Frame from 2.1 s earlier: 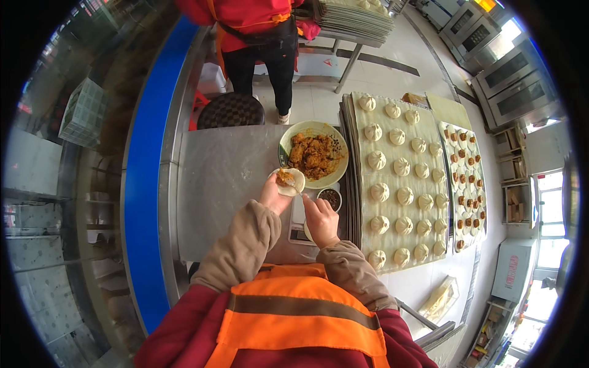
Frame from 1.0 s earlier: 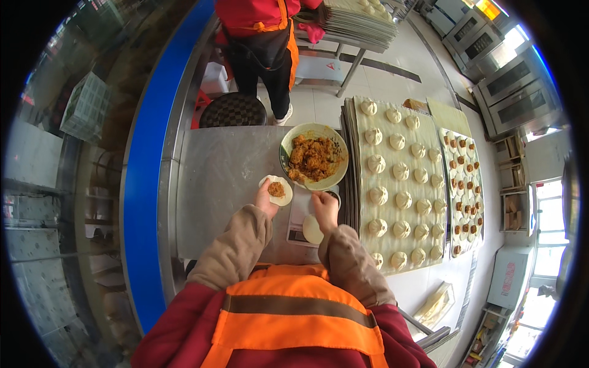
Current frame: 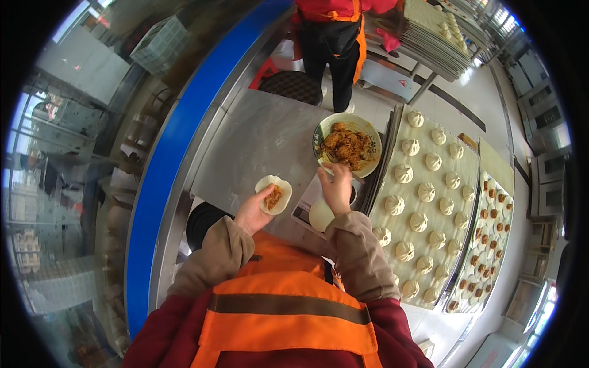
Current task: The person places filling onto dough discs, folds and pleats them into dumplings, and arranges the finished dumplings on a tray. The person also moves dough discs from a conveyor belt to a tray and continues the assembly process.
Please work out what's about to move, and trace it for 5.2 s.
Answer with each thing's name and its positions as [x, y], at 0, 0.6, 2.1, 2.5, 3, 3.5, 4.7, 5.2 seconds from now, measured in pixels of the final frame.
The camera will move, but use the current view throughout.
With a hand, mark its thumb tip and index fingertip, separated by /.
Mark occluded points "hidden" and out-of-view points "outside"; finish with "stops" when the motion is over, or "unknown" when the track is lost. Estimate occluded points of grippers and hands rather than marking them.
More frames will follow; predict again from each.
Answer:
filled dough wrapper (dumpling): [273, 195] [269, 206] [261, 185] [263, 186] [261, 196] [264, 190] [265, 174] [261, 181]
metal spoon: [327, 167] [346, 172] stops
left hand: [271, 184]/[277, 180] [272, 202]/[275, 193] [265, 189]/[277, 181] [265, 190]/[279, 182] [267, 199]/[279, 196] [270, 188]/[282, 188] [254, 148]/[275, 163] [257, 148]/[277, 168]
right hand: [321, 171]/[325, 166] [281, 201]/[284, 197] [270, 187]/[276, 184] [274, 191]/[280, 185] [264, 200]/[266, 193] [269, 193]/[272, 189] [267, 178]/[272, 173] [264, 187]/[263, 178]

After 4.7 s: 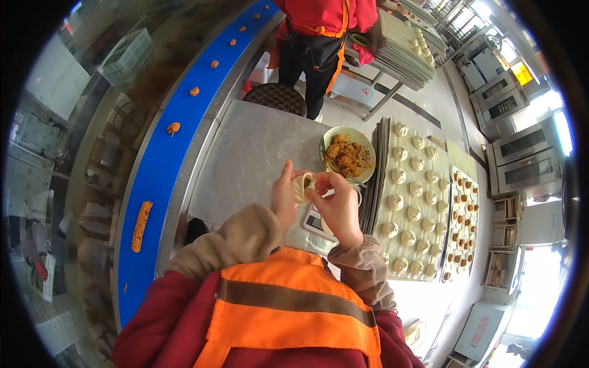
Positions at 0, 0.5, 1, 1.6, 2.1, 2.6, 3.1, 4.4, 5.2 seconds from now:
filled dough wrapper (dumpling): [304, 187] [297, 194] [297, 202] [293, 206] [294, 210] [300, 211] [303, 214] [425, 190] [443, 161]
left hand: [284, 162]/[307, 176] [284, 162]/[304, 181] [293, 167]/[312, 195] [285, 171]/[308, 191] [293, 177]/[309, 196] [294, 179]/[310, 197] [299, 178]/[313, 199] [350, 185]/[358, 201] [284, 213]/[288, 218]
right hand: [312, 191]/[317, 185] [306, 199]/[306, 191] [306, 206]/[305, 198] [298, 213]/[299, 200] [298, 217]/[301, 204] [305, 218]/[310, 210] [306, 218]/[312, 213] [432, 191]/[429, 190] [419, 153]/[418, 148]

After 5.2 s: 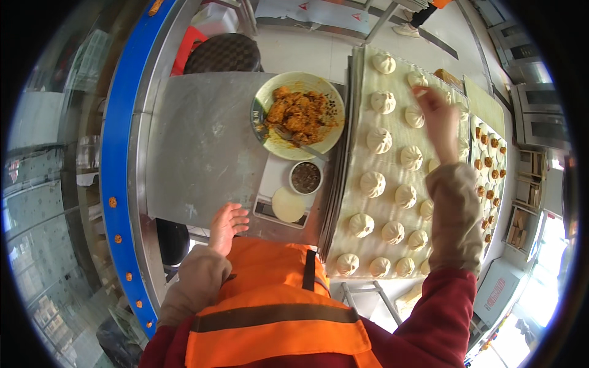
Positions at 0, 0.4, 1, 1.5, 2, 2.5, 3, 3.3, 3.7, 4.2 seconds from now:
lump of orange filling: hidden hidden outside outside outside outside outside [145, 59] [137, 136] [290, 206]
left hand: [227, 204]/[238, 206] [273, 198]/[270, 187] [284, 198]/[282, 194] [278, 202]/[276, 195] [286, 201]/[286, 192] [254, 213]/[253, 196] [174, 231]/[171, 225] [174, 233]/[173, 226] [174, 221]/[176, 215] [200, 230]/[206, 224]
right hand: [416, 101]/[415, 93] [311, 178]/[315, 179] [391, 143]/[389, 140] [464, 112]/[462, 110] [464, 117]/[465, 113] [320, 32]/[321, 20] [139, 55]/[151, 38] [137, 66]/[147, 55] [157, 142]/[161, 134] [288, 206]/[301, 202]

